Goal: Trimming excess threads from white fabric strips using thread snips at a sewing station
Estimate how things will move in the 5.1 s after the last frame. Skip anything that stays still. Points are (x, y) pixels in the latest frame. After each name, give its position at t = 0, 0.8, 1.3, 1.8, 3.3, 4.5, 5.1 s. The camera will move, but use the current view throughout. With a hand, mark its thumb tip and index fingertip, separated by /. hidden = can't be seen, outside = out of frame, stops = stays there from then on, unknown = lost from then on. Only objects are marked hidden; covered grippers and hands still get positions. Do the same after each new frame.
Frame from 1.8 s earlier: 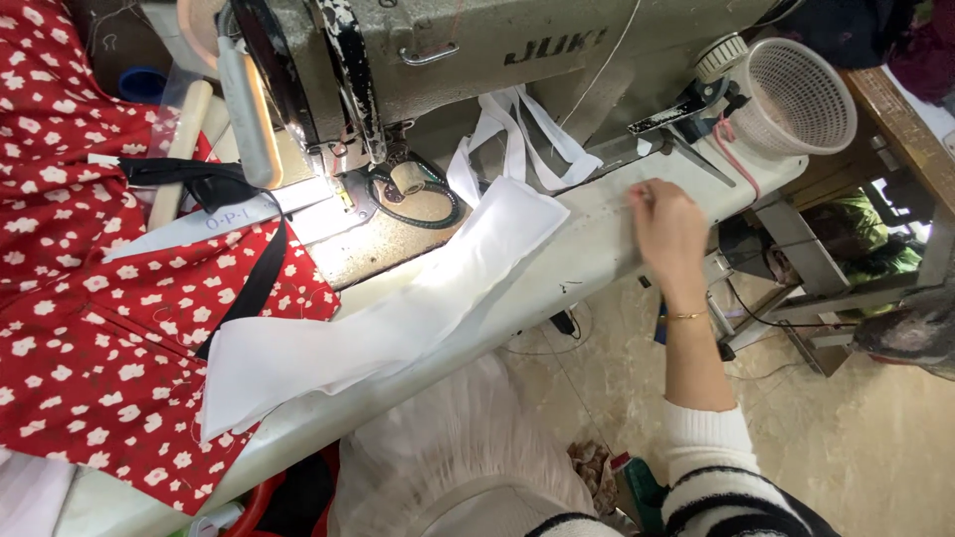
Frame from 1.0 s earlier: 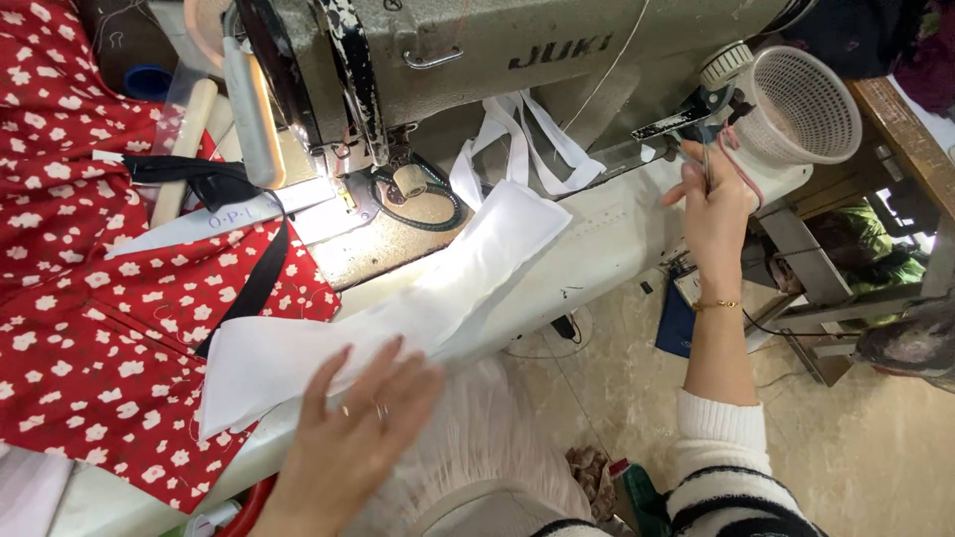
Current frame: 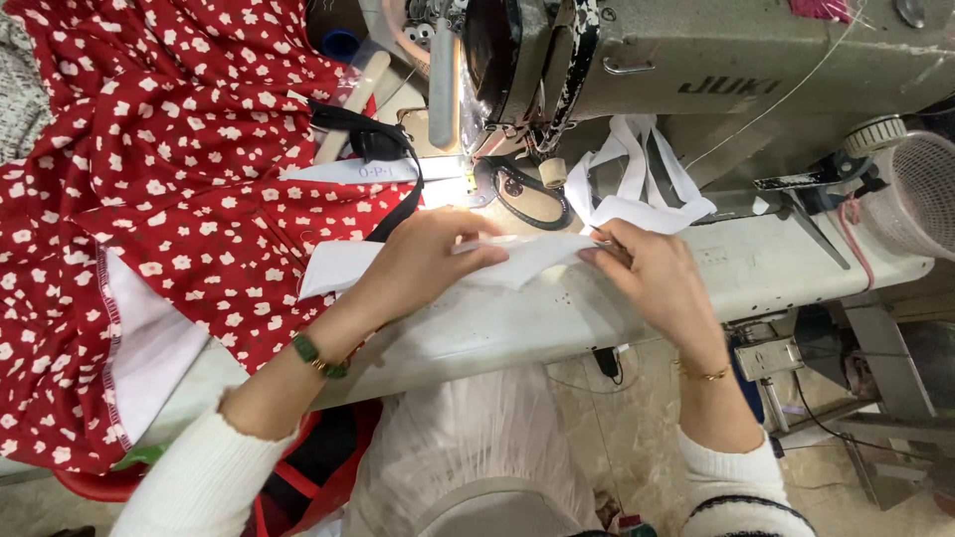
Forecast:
wide white fabric strip: (485, 261) (496, 239) (493, 236) (500, 231) (491, 229) (495, 236) (485, 239)
metal thread snips: (612, 248) (527, 242) (536, 235) (573, 218) (538, 210) (536, 209) (517, 225)
left hand: (495, 252)/(499, 236) (493, 231)/(490, 235) (487, 229)/(493, 232) (477, 222)/(477, 230) (497, 218)/(499, 217) (503, 223)/(499, 221) (499, 215)/(495, 212)
right hand: (590, 259)/(593, 249) (527, 250)/(513, 225) (530, 242)/(523, 214) (545, 216)/(548, 236) (538, 210)/(528, 199) (529, 214)/(522, 222) (512, 229)/(502, 208)

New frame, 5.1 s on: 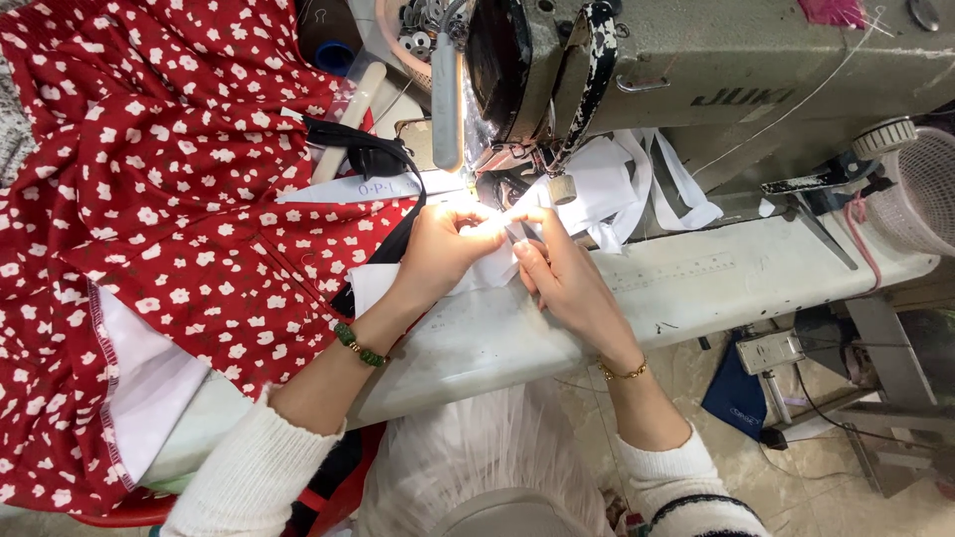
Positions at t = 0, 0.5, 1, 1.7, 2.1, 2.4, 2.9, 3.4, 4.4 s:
wide white fabric strip: (498, 260) (497, 260) (510, 259) (515, 264) (530, 246) (490, 288) (447, 289) (481, 302) (462, 296)
metal thread snips: (528, 242) (529, 242) (557, 243) (566, 229) (686, 209) (751, 222) (623, 241) (548, 266) (542, 264)
left hand: (508, 229)/(503, 225) (506, 231)/(502, 226) (508, 244)/(506, 238) (515, 256)/(511, 248) (509, 265)/(507, 257) (473, 275)/(501, 259) (457, 261)/(412, 256) (500, 264)/(483, 266) (504, 263)/(501, 263)
right hand: (524, 246)/(512, 224) (527, 243)/(514, 224) (555, 223)/(532, 231) (535, 223)/(546, 250) (658, 201)/(655, 221) (744, 223)/(742, 221) (629, 246)/(609, 221) (524, 265)/(549, 280) (537, 275)/(517, 245)

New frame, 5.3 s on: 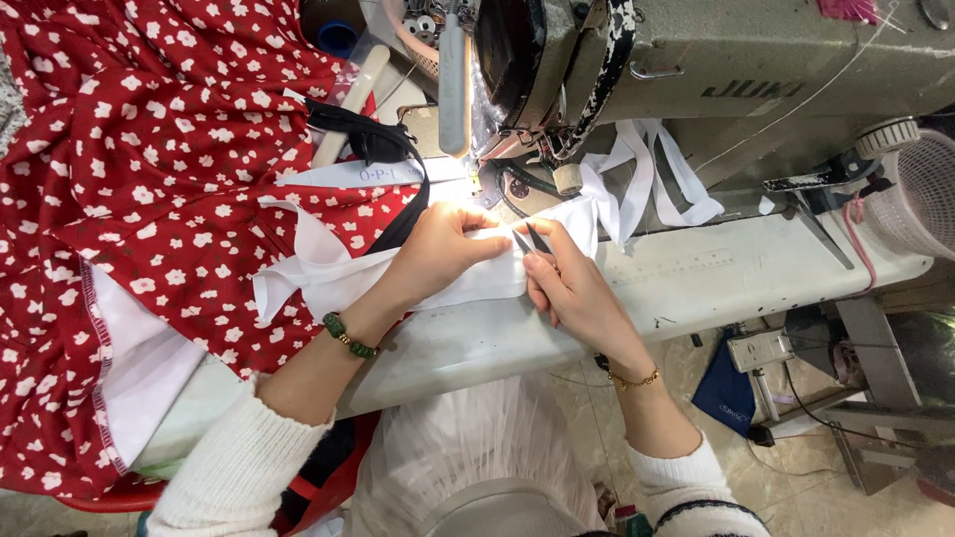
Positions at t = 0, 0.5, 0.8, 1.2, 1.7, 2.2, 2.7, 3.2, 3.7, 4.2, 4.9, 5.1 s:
wide white fabric strip: (460, 283) (469, 281) (466, 283) (464, 283) (462, 284) (466, 287) (468, 290) (471, 296) (479, 298) (480, 300) (469, 301) (471, 300)
metal thread snips: (536, 248) (549, 246) (531, 255) (530, 256) (532, 253) (562, 246) (555, 237) (544, 238) (570, 245) (585, 244) (600, 248) (578, 260)
left hand: (505, 246)/(505, 240) (505, 249)/(496, 242) (504, 252)/(497, 242) (505, 251)/(499, 241) (504, 251)/(497, 243) (507, 258)/(500, 247) (511, 266)/(502, 254) (518, 262)/(506, 255) (512, 268)/(505, 260) (515, 271)/(508, 262) stops
right hand: (532, 257)/(520, 235) (545, 249)/(533, 234) (529, 264)/(517, 237) (527, 266)/(515, 240) (530, 263)/(514, 242) (523, 260)/(532, 244) (521, 240)/(524, 250) (532, 233)/(545, 238) (550, 243)/(543, 246) (528, 256)/(540, 249) (576, 241)/(580, 228) (541, 255)/(536, 254)

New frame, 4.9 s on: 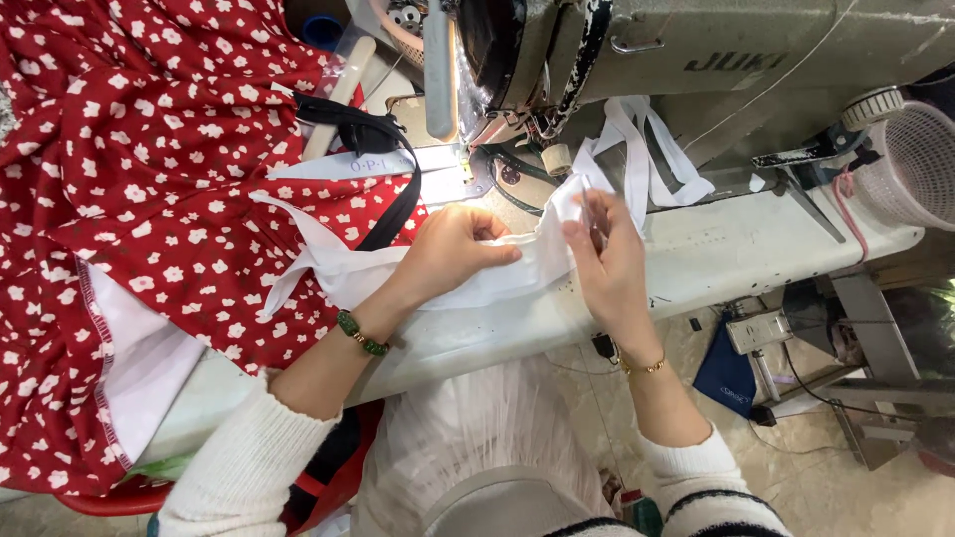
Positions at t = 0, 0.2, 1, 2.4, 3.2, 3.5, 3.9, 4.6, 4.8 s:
wide white fabric strip: (466, 286) (468, 285) (470, 286) (447, 276) (412, 265) stops
metal thread snips: (592, 227) (571, 240) (562, 227) (593, 241) (555, 246) stops
left hand: (514, 257)/(506, 247) (515, 255)/(506, 244) (517, 251)/(511, 243) (470, 253)/(488, 234) (532, 234)/(534, 233) (532, 236)/(533, 232) (531, 237)/(536, 232) (529, 246)/(522, 216) (530, 245)/(514, 213)
right hand: (569, 220)/(572, 209) (535, 236)/(530, 236) (512, 229)/(522, 237) (567, 240)/(570, 241) (561, 255)/(538, 233) (554, 250)/(535, 224) (557, 247)/(537, 226) (560, 245)/(542, 224) (555, 250)/(536, 231)

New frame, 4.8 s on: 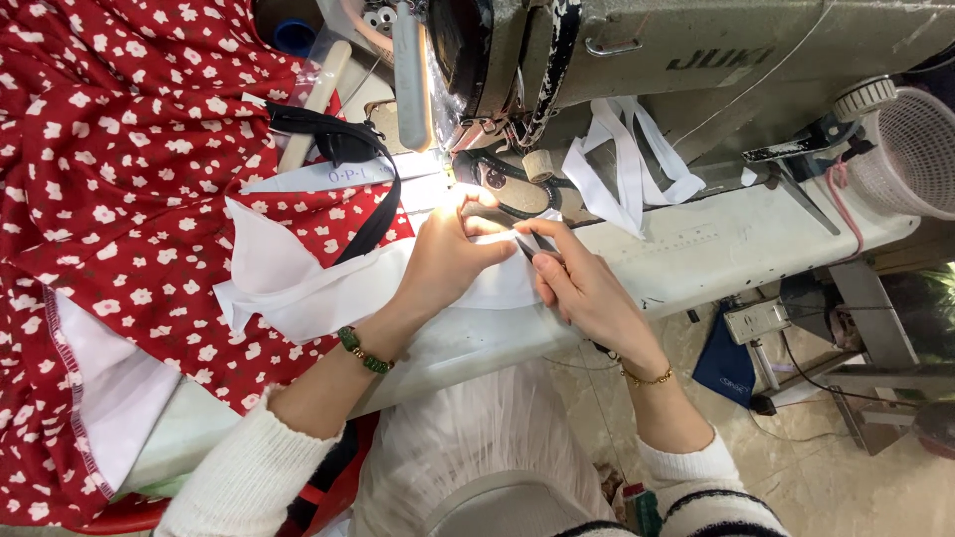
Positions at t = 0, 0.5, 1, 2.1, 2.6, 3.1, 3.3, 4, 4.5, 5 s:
metal thread snips: (539, 249) (535, 251) (543, 242) (626, 213) (595, 242) (567, 214) (561, 238) (547, 244) (578, 245) (570, 235)
left hand: (516, 250)/(499, 218) (517, 243)/(499, 217) (518, 253)/(500, 206) (513, 271)/(502, 225) (518, 260)/(524, 215) (524, 246)/(525, 238) (512, 249)/(517, 243) (524, 246)/(526, 238) stops
right hand: (541, 256)/(520, 237) (537, 258)/(518, 235) (547, 248)/(526, 241) (614, 188)/(620, 200) (572, 244)/(568, 234) (548, 214)/(538, 221) (561, 243)/(540, 218) (544, 251)/(527, 228) (544, 245)/(546, 230) (538, 225)/(543, 237)

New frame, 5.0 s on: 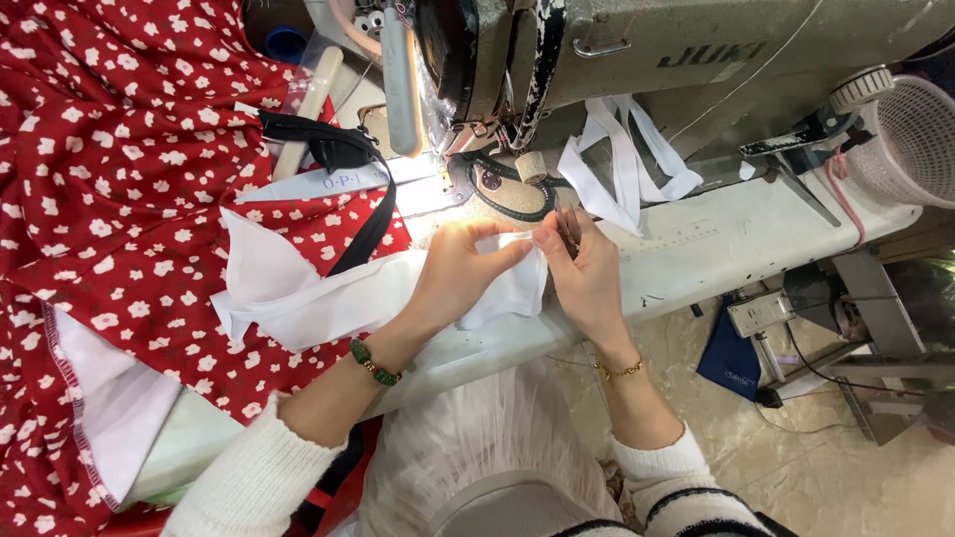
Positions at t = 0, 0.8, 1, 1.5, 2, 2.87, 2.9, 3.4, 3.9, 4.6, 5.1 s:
wide white fabric strip: (388, 288) (387, 285) (388, 284) (379, 285) (392, 300) (391, 299) (391, 299) (391, 299) (391, 298) (392, 303) (383, 310)
metal thread snips: (569, 234) (635, 237) (588, 243) (600, 255) (551, 280) (550, 280) (550, 280) (550, 281) (606, 257) (584, 284) (531, 304)
left hand: (525, 251)/(523, 243) (512, 251)/(514, 221) (512, 262)/(518, 222) (487, 273)/(483, 273) (517, 324)/(497, 278) (522, 330)/(510, 280) (522, 331)/(511, 280) (522, 327)/(511, 278) (522, 328)/(511, 279) (502, 309)/(499, 292) (500, 336)/(492, 289)
right hand: (536, 225)/(542, 237) (608, 210)/(597, 217) (546, 258)/(548, 203) (577, 245)/(569, 240) (543, 300)/(537, 268) (546, 297)/(540, 267) (545, 297)/(540, 267) (546, 299)/(541, 268) (591, 260)/(597, 227) (542, 288)/(538, 265) (501, 310)/(505, 300)

